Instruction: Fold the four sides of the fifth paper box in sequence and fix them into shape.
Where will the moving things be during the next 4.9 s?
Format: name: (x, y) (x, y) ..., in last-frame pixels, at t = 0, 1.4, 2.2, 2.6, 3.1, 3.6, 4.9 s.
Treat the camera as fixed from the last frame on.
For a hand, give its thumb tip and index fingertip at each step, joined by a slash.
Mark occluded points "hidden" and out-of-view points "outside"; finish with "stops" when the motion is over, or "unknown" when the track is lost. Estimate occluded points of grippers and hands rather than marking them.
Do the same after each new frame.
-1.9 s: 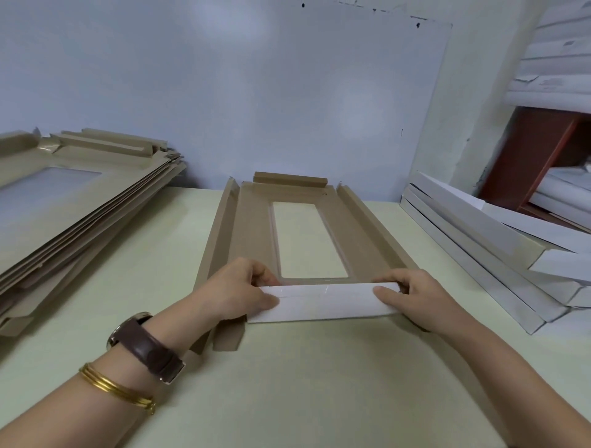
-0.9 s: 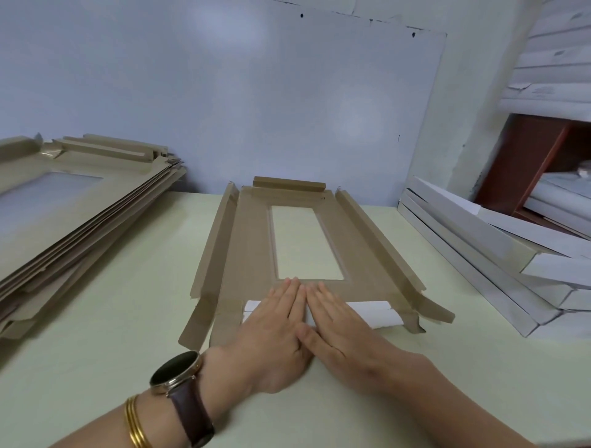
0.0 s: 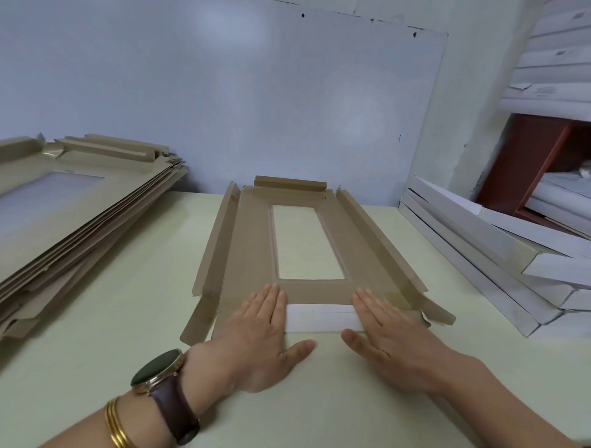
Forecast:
left hand: (310, 339)/(283, 287) (299, 320)/(298, 288) (281, 279)/(268, 290) (308, 288)/(311, 263) (311, 291)/(305, 265) (293, 286)/(280, 262) (279, 289)/(265, 305)
right hand: (347, 334)/(351, 290) (365, 331)/(358, 313) (359, 288)/(379, 300) (329, 285)/(325, 266) (304, 290)/(313, 270) (340, 289)/(346, 267) (371, 288)/(384, 315)

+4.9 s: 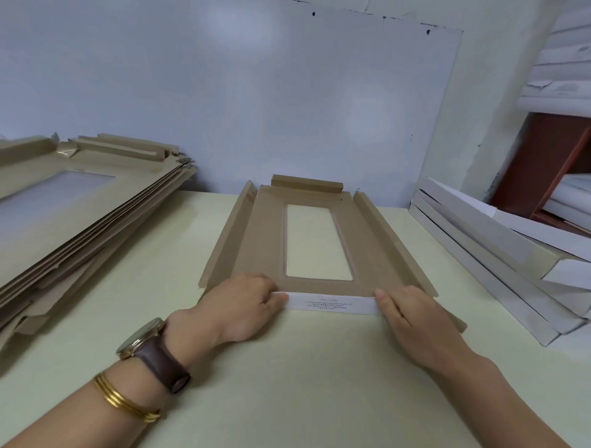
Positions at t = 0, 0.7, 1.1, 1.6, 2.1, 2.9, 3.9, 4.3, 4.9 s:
brown and white paper box with window: (316, 249) (316, 253) (316, 255) stops
left hand: (286, 289)/(272, 306) (287, 310)/(270, 310) (272, 312)/(263, 323) (268, 332)/(227, 287) (268, 337)/(234, 265) (265, 342)/(243, 268) (263, 338)/(256, 281) (260, 338)/(252, 283) (261, 338)/(252, 290)
right hand: (380, 291)/(393, 319) (393, 301)/(415, 329) (397, 316)/(398, 328) (388, 340)/(410, 283) (388, 343)/(423, 270) (390, 342)/(415, 288) (388, 336)/(390, 305) (388, 336)/(401, 315) (425, 333)/(401, 311)

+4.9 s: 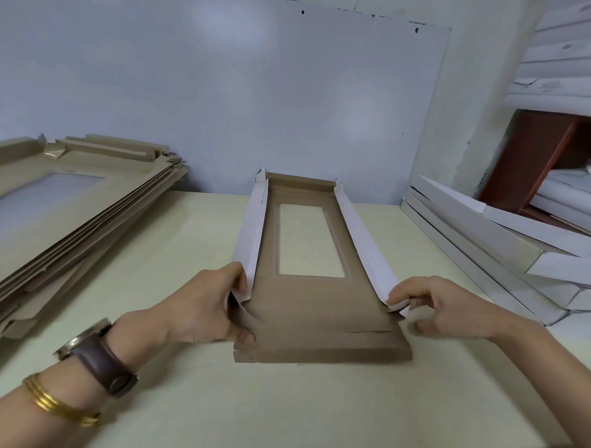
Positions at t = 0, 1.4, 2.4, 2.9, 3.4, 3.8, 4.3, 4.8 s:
brown and white paper box with window: (308, 259) (311, 257) (311, 258) (311, 256) (310, 247) stops
left hand: (252, 338)/(243, 291) (256, 307)/(257, 302) (262, 321)/(260, 307) (256, 335)/(262, 309) (257, 286)/(247, 284) (259, 283)/(253, 284) (249, 290)/(253, 277) (260, 281)/(262, 260)
right hand: (415, 329)/(391, 308) (379, 307)/(387, 314) (378, 302)/(379, 304) (381, 356)/(377, 311) (380, 301)/(389, 297) (378, 293)/(385, 277) (379, 297)/(374, 298) (382, 301)/(375, 300)

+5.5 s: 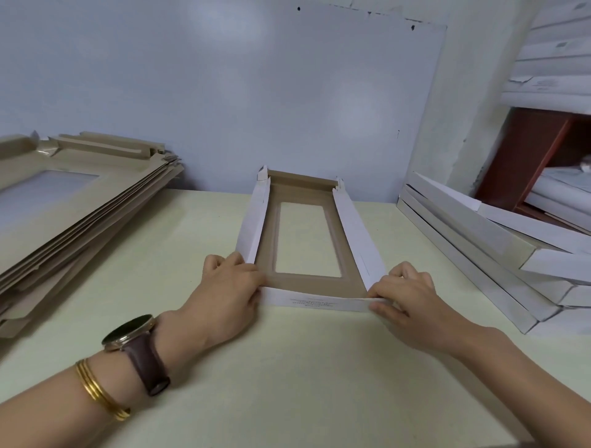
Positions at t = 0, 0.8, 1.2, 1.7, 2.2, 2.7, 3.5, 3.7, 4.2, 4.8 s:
left hand: (247, 283)/(264, 286) (294, 294)/(281, 302) (285, 298)/(288, 299) (315, 297)/(305, 298) (320, 305)/(330, 295) (320, 305)/(333, 293) (322, 308)/(344, 294) (322, 307)/(347, 293) (322, 310)/(344, 295) (312, 289)/(314, 274)
right hand: (371, 298)/(372, 309) (377, 289)/(366, 298) (378, 288)/(364, 305) (375, 289)/(372, 292) (370, 293)/(373, 298) (387, 286)/(383, 286) (394, 292)/(388, 301) (393, 295)/(382, 301) (384, 297)/(374, 297) (317, 309)/(309, 309)

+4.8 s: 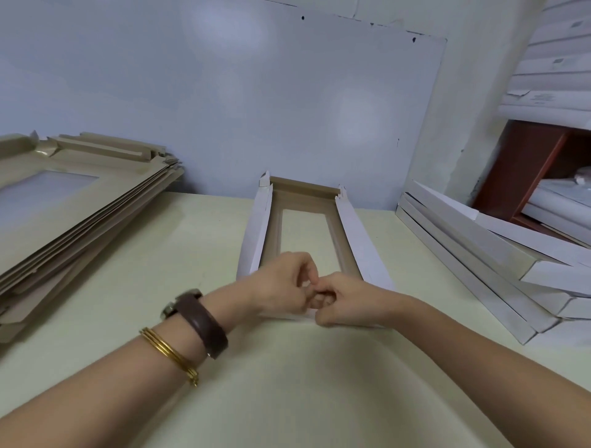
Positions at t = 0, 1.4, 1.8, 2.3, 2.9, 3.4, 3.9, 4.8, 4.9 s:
brown and white paper box with window: (308, 251) (308, 251) (306, 252) (299, 262) (299, 256) (292, 253) (276, 248) (293, 251) (293, 251)
left hand: (313, 297)/(315, 282) (238, 295)/(249, 294) (237, 292)/(248, 291) (195, 289)/(221, 288) (297, 322)/(287, 298) (218, 268)/(229, 274) (265, 272)/(273, 273) (228, 261)/(236, 263) (239, 264)/(243, 264)
right hand: (318, 318)/(310, 317) (309, 315)/(272, 313) (321, 292)/(323, 311) (376, 291)/(351, 286) (286, 296)/(298, 294) (356, 294)/(371, 300) (335, 295)/(356, 304) (369, 321)/(391, 314) (368, 316)/(392, 318)

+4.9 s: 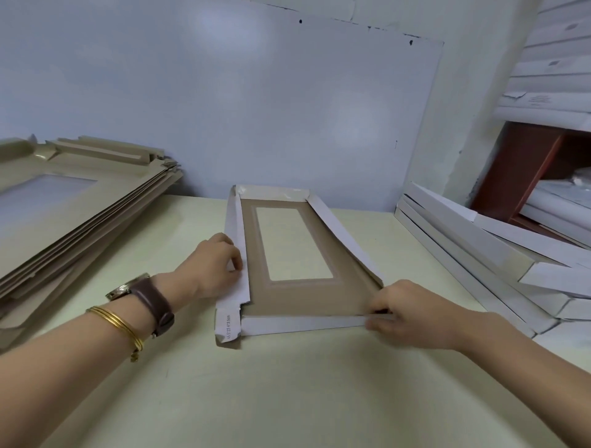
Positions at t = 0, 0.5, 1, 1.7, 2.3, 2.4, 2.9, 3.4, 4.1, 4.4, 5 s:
brown and white paper box with window: (292, 254) (299, 258) (313, 257) stops
left hand: (238, 267)/(242, 267) (273, 323)/(261, 305) (269, 312)/(251, 293) (263, 312)/(256, 290) (249, 317)/(236, 291) (249, 319)/(231, 294) (255, 323)/(236, 292) (258, 326)/(222, 304) (276, 331)/(271, 290) (272, 343)/(272, 292) (263, 318)/(261, 302)
right hand: (368, 319)/(392, 321) (368, 349)/(383, 350) (379, 332)/(382, 338) (411, 346)/(387, 318) (407, 318)/(392, 316) (402, 315)/(392, 318) (384, 297)/(388, 304) (386, 304)/(370, 303) (383, 295)/(381, 302) (365, 312)/(374, 310) (392, 340)/(359, 300)

